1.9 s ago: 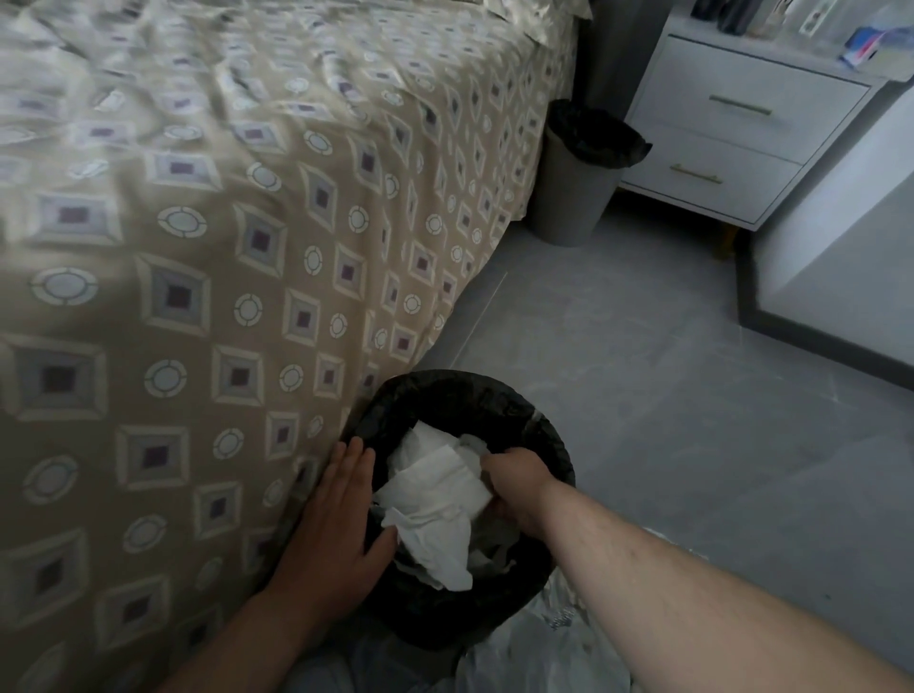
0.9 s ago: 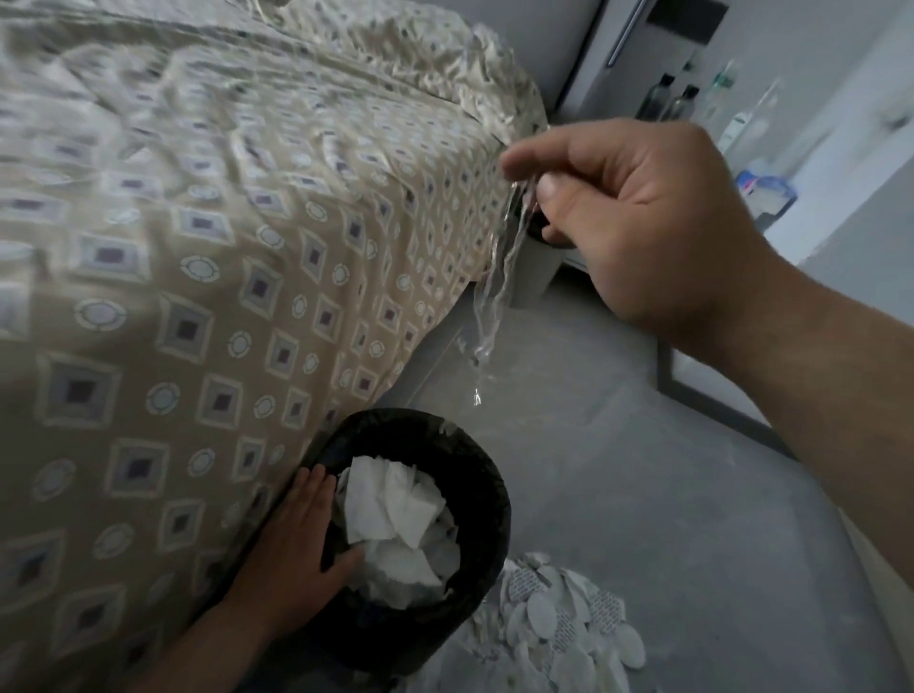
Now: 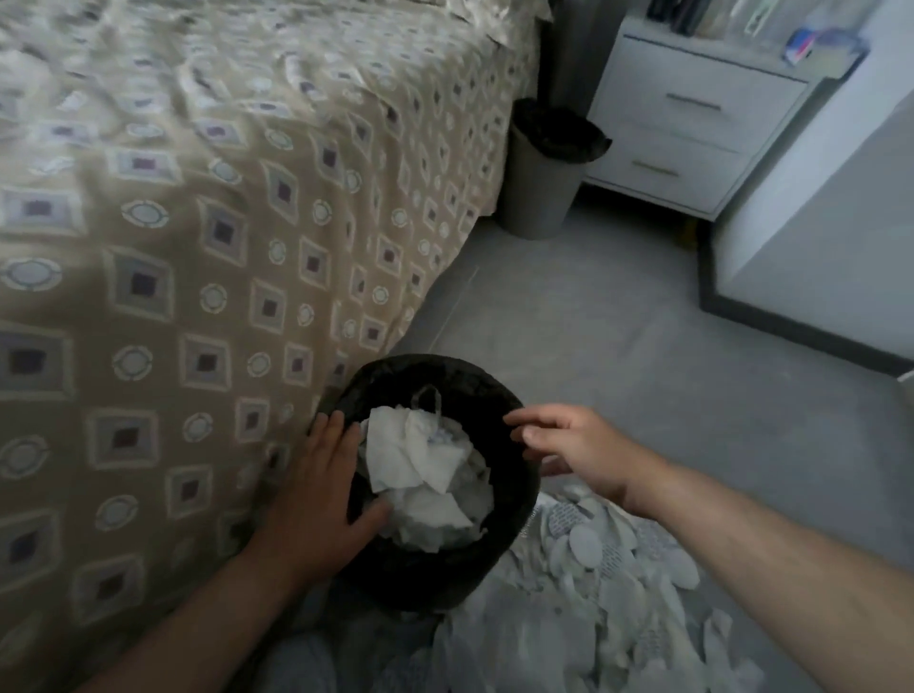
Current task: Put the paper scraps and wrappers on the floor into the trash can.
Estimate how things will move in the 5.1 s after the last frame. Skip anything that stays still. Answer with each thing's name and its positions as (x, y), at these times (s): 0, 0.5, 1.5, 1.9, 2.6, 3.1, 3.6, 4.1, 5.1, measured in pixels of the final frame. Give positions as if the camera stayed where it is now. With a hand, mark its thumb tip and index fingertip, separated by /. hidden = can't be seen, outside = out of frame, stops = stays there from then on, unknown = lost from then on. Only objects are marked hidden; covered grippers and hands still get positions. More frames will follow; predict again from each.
white paper scrap: hidden hidden (620, 541) (417, 433) (425, 472) hidden hidden hidden hidden
large crumpled white tissue: hidden (703, 647) (712, 666) (669, 569) (606, 419) (431, 453) (448, 465) stops
round printed seal: hidden hidden hidden hidden hidden hidden hidden (604, 609) (612, 586)
crumpled white tissue: hidden hidden hidden hidden hidden hidden hidden (705, 662) (676, 643)
left hand: (398, 499)/(357, 412) (616, 645)/(628, 571) (607, 528)/(617, 517) (399, 415)/(405, 417) (405, 526)/(366, 446) (405, 537)/(358, 439) (496, 543)/(471, 448) (641, 644)/(593, 576) (611, 589)/(610, 589)
right hand: (520, 434)/(499, 423) (747, 628)/(724, 615) (741, 659)/(712, 631) (674, 565)/(670, 547) (618, 425)/(622, 402) (459, 421)/(450, 411) (585, 448)/(578, 445) (745, 681)/(731, 663) (702, 649)/(698, 645)

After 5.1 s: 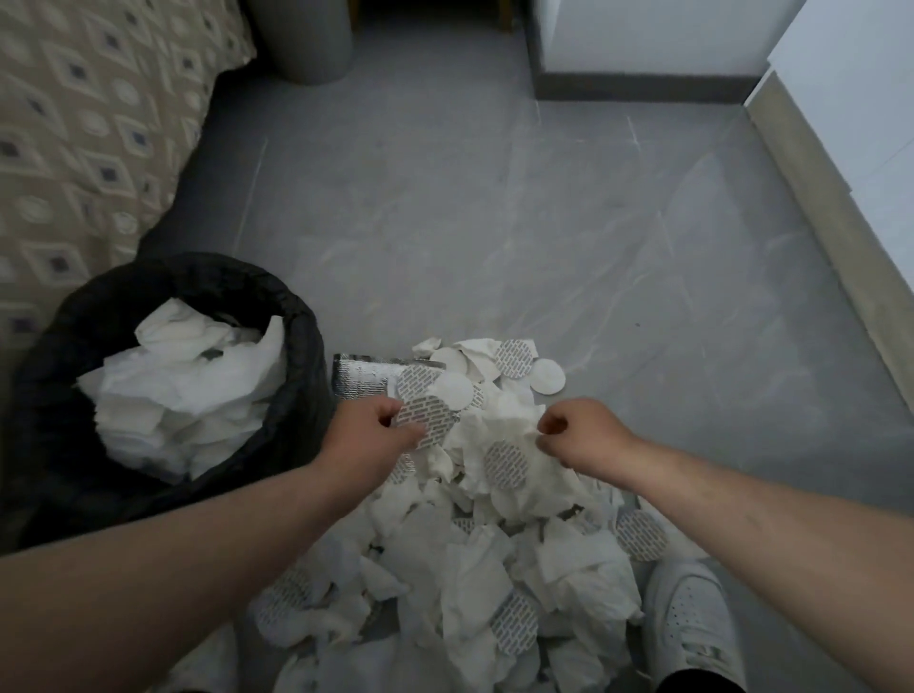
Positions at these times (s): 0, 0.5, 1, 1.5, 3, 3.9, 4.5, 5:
round printed seal: (424, 421) (70, 326) (136, 399) hidden hidden hidden hidden hidden
crumpled white tissue: (511, 443) (417, 364) (150, 293) (168, 372) (208, 386) hidden hidden hidden
flat tissue with white disc: hidden hidden hidden hidden (410, 489) (225, 369) (232, 392) (232, 392)
crumpled tissue with white disc: hidden hidden hidden hidden (476, 453) (463, 367) (357, 323) (207, 292)
left hand: (422, 425)/(420, 426) (79, 329)/(74, 328) (68, 462)/(40, 387) (97, 463)/(24, 385) (414, 510)/(399, 483) (80, 340)/(115, 297) (142, 355)/(116, 309) (99, 449)/(29, 350)
right hand: (539, 437)/(536, 435) (430, 320)/(425, 312) (170, 235)/(151, 214) (155, 446)/(167, 368) (483, 438)/(483, 425) (473, 359)/(468, 353) (352, 305)/(349, 289) (181, 279)/(182, 263)

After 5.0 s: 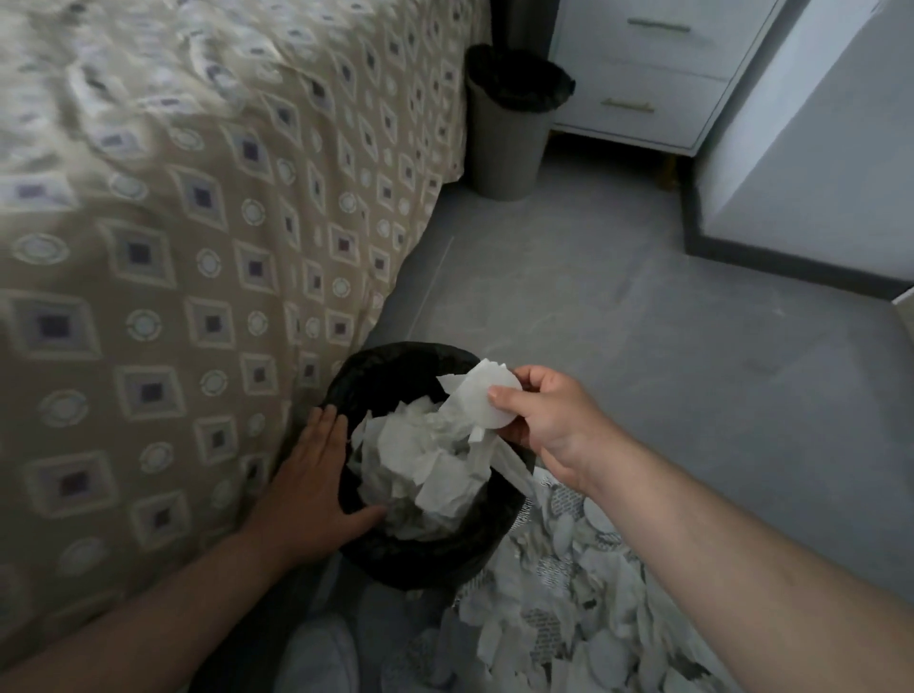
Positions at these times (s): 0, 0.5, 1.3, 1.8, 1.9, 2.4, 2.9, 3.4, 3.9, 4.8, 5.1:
crumpled tissue with white disc: (481, 400) (408, 389) (420, 446) (420, 446) (420, 446) hidden hidden hidden hidden hidden hidden
long white tissue: hidden hidden outside outside outside (604, 548) (421, 457) (413, 462) (413, 462) hidden hidden
small white tissue: hidden hidden outside outside outside (725, 647) (617, 553) (569, 452) (484, 468) (514, 463) (514, 463)
square tissue with printed seal: outside outside outside outside outside outside outside outside outside (761, 666) (755, 688)
left hand: (395, 508)/(337, 404) (389, 507)/(335, 407) outside/(579, 634) outside (579, 688)/outside (581, 517)/(597, 500) (406, 441)/(409, 433) (383, 483)/(338, 416) (373, 501)/(335, 420) (573, 626)/(525, 559) (537, 617)/(521, 582)
right hand: (485, 395)/(491, 385) (429, 393)/(431, 383) outside outside outside (761, 683)/(744, 669) (638, 586)/(632, 577) (587, 479)/(576, 463) (499, 427)/(493, 420) outside/(768, 666) outside/(761, 682)

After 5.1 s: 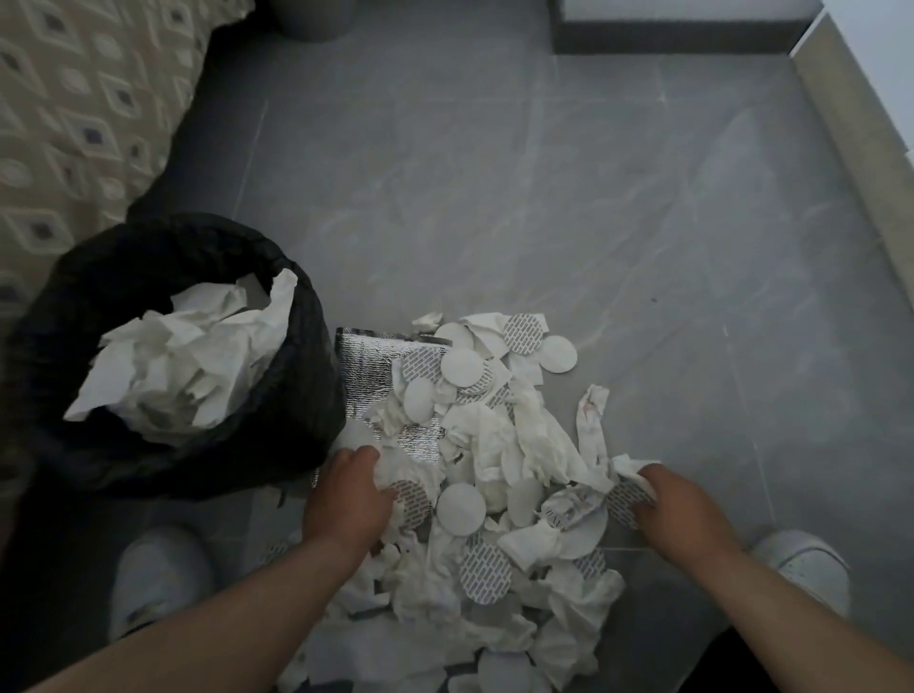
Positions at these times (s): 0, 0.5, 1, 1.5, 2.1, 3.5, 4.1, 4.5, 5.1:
white tissue wad: (393, 469) (413, 460) (154, 357) (132, 366) hidden hidden hidden hidden hidden
square tissue with printed seal: (628, 489) (652, 424) (407, 287) (225, 277) (187, 379) (185, 349) hidden hidden hidden
printed seal with paper scrap: hidden hidden hidden hidden hidden (419, 488) (247, 349) (214, 359) (214, 359)
twisted white tissue: (547, 439) (547, 439) hidden hidden hidden (534, 439) (505, 313) (456, 289) (158, 330)
white and green wrapper: (593, 429) (593, 429) hidden hidden hidden (556, 415) (595, 393) stops
left hand: (395, 487)/(377, 460) (396, 450)/(394, 454) (113, 327)/(109, 315) (71, 416)/(29, 360) (33, 436)/(26, 357) (410, 489)/(425, 483) (201, 377)/(172, 341) (106, 376)/(74, 329) (91, 441)/outside
right hand: (639, 510)/(631, 482) (647, 435)/(652, 433) (399, 295)/(403, 289) (210, 294)/(229, 290) (154, 414)/(206, 360) (557, 453)/(552, 458) (496, 365)/(483, 337) (437, 340)/(425, 316) (173, 323)/(166, 326)

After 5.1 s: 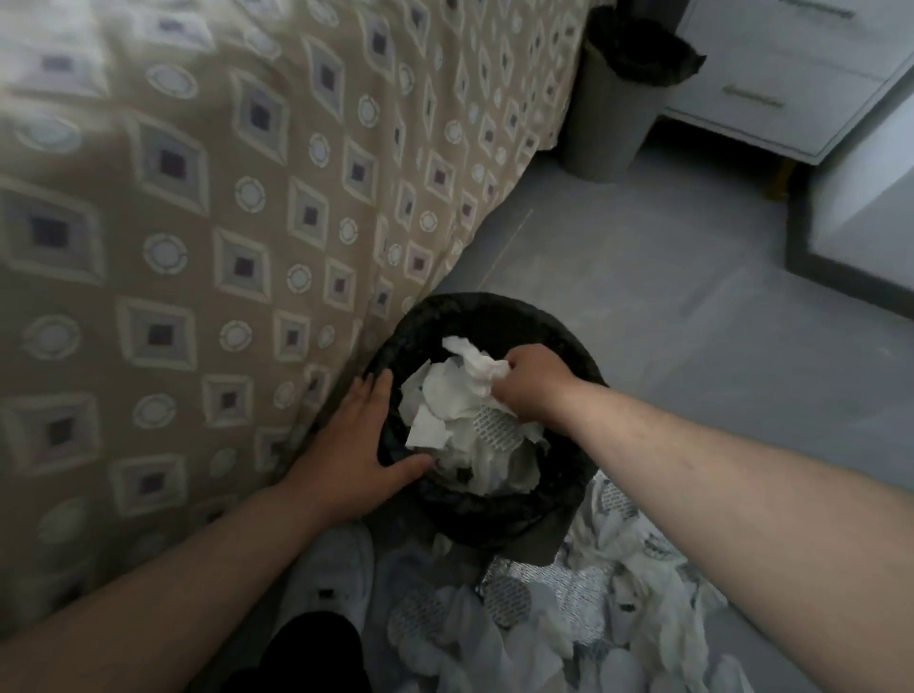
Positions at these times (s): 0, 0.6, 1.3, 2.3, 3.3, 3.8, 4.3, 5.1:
silver foil bag: (560, 589) (560, 589) (560, 589) (561, 543) (685, 559) (595, 441) (458, 374) (472, 368)
bunch of tissue and round pad: hidden hidden (674, 602) (689, 621) outside (913, 514) (754, 467) (723, 486)
left hand: (436, 455)/(384, 360) outside/(545, 630) (531, 593)/(487, 559) (483, 604)/(489, 604) (626, 580)/(611, 603) (562, 320)/(507, 337) (442, 265)/(442, 268) (476, 293)/(445, 228)
right hand: (500, 383)/(501, 385) (790, 545)/(792, 562) (648, 628)/(688, 573) (710, 617)/(711, 595) outside outside (800, 468)/(794, 454) (755, 486)/(746, 471)

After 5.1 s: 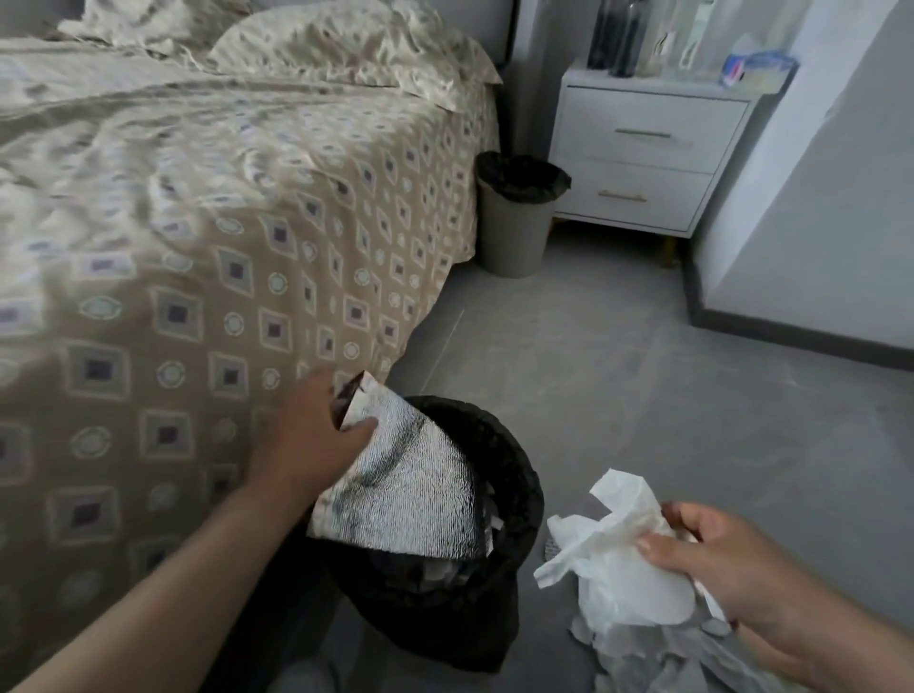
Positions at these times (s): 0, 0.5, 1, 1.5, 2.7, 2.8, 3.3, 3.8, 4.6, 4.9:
silver foil bag: (400, 479) (394, 444) stops
bunch of tissue and round pad: (621, 554) (537, 480) (417, 503) (417, 523) (479, 534) stops
small scrap with white disc: hidden hidden hidden hidden outside outside outside (604, 625) (441, 534) (441, 534)
tiny white paper scrap: hidden hidden hidden hidden outside outside outside (727, 656) (643, 560) (558, 559)
left hand: (379, 416)/(347, 366) (377, 572)/(356, 555) (367, 566)/(364, 542) (355, 559)/(356, 532) outside outside outside (620, 665)/(617, 630) (458, 583)/(439, 519) (384, 592)/(366, 570)
right hand: (636, 551)/(629, 537) (551, 473)/(550, 464) (425, 481)/(423, 478) (398, 516)/(426, 493) outside outside outside (701, 665)/(710, 639) (622, 558)/(630, 540) (540, 559)/(544, 543)

